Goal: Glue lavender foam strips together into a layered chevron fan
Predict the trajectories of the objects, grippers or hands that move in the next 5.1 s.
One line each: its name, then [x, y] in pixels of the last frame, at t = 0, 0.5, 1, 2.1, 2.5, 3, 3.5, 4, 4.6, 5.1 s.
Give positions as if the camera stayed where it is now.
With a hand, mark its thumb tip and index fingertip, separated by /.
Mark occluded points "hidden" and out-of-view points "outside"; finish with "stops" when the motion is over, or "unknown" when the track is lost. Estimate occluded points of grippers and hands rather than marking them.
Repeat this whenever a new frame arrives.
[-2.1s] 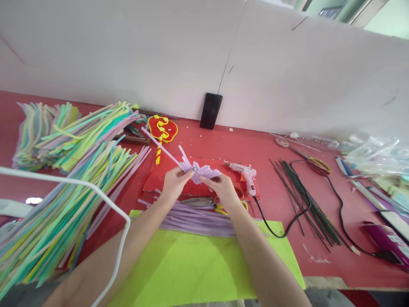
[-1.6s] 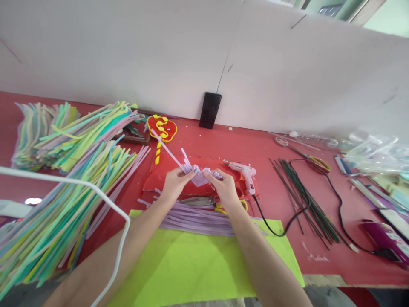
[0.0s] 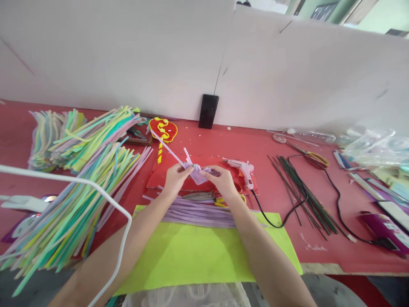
right hand: [202, 172]/[203, 170] [201, 172]/[202, 173] [202, 170]/[201, 171] [207, 167]/[205, 167] [202, 170]/[202, 170] [203, 171]/[201, 170] [208, 166]/[205, 164] [211, 164]/[209, 163] [207, 166]/[206, 170] [203, 170]/[204, 169]

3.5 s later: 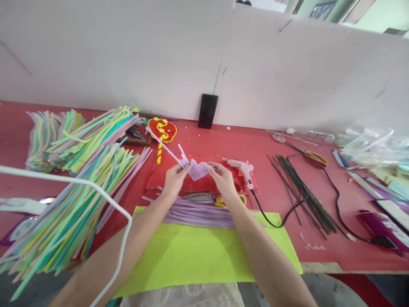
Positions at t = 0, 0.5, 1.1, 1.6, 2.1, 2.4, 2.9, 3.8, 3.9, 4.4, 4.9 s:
left hand: [192, 164]/[192, 163] [193, 165]/[192, 163] [198, 169]/[196, 166] [196, 167]/[194, 165] [196, 167]/[193, 165] [196, 166]/[193, 165] [195, 166]/[192, 163] [198, 171]/[196, 168] [199, 171]/[196, 168] [190, 163]/[188, 165] [184, 162]/[185, 164]
right hand: [208, 166]/[205, 165] [211, 165]/[209, 163] [207, 166]/[206, 170] [203, 170]/[203, 170] [210, 165]/[210, 167] [212, 164]/[210, 166] [216, 162]/[214, 165] [208, 166]/[208, 166] [205, 169]/[204, 170] stops

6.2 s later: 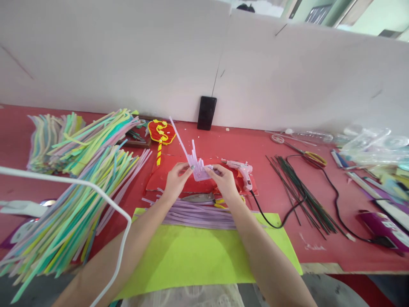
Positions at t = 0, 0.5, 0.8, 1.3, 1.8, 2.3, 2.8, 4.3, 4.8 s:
lavender chevron fan: [199, 171] [198, 172] [200, 175] [200, 175] [201, 175] [200, 174] [200, 172] [204, 164] [201, 166]
left hand: [193, 168]/[193, 166] [194, 170]/[194, 169] [198, 174]/[197, 174] [198, 175]/[197, 174] [198, 175]/[198, 174] [196, 172]/[195, 170] [193, 170]/[192, 166] [185, 163]/[187, 172] [186, 163]/[185, 168]
right hand: [206, 168]/[205, 170] [205, 170]/[204, 170] [203, 172]/[203, 173] [203, 172]/[203, 173] [203, 171]/[203, 174] [215, 163]/[208, 166] [220, 161]/[212, 167] [215, 164]/[215, 169] [210, 166]/[209, 169]

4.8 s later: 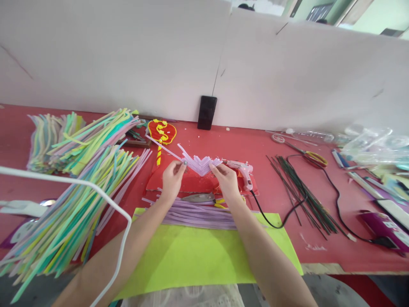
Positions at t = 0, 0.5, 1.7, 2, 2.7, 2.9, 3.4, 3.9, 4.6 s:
lavender chevron fan: [201, 166] [202, 166] [199, 177] [196, 163] [198, 166] [195, 168] [195, 173] stops
left hand: [186, 163]/[185, 167] [184, 163]/[183, 168] [196, 172]/[199, 173] [189, 165]/[185, 166] [192, 167]/[189, 164] [188, 170]/[182, 163] [184, 169]/[180, 158] [199, 185]/[197, 171] [189, 179]/[198, 169]
right hand: [211, 166]/[209, 169] [212, 165]/[210, 167] [207, 168]/[201, 166] [205, 174]/[204, 170] [214, 163]/[212, 166] [219, 161]/[221, 158] [229, 158]/[228, 160] [209, 181]/[199, 165] [211, 178]/[205, 175]

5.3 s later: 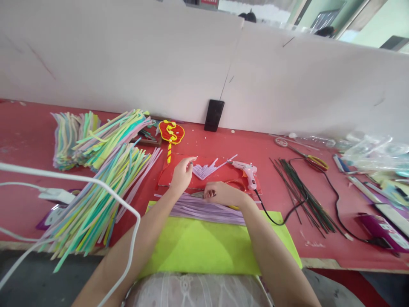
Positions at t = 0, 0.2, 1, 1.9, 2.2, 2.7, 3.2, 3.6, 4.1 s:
single lavender strip: hidden hidden [210, 166] [210, 165] [209, 166] [210, 166] [287, 161] [251, 162] [237, 163]
left hand: [191, 164]/[196, 159] [189, 160]/[193, 158] [200, 168]/[199, 176] [188, 157]/[189, 157] [187, 158]/[186, 160] [188, 157]/[187, 160] [205, 170]/[206, 174] [219, 200]/[219, 200] [221, 208]/[224, 209]
right hand: [205, 201]/[204, 201] [207, 197]/[206, 197] [222, 169]/[221, 170] [225, 169]/[225, 171] [224, 170]/[224, 172] [225, 170]/[225, 173] [285, 162]/[278, 166] [249, 160]/[248, 161] [234, 163]/[235, 164]

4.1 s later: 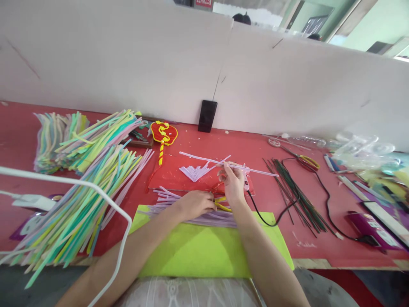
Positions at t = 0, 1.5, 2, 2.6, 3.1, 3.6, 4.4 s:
single lavender strip: [228, 165] [212, 165] [213, 172] [215, 175] [206, 165] [208, 176] [205, 175]
left hand: [213, 211]/[217, 211] [187, 161]/[190, 165] [186, 161]/[194, 165] [192, 164]/[199, 170] [179, 158]/[187, 161] stops
right hand: [225, 164]/[226, 166] [247, 159]/[244, 162] [243, 160]/[240, 164] [248, 159]/[240, 160] [248, 168]/[247, 165] [242, 171]/[246, 172] [251, 166]/[251, 167]

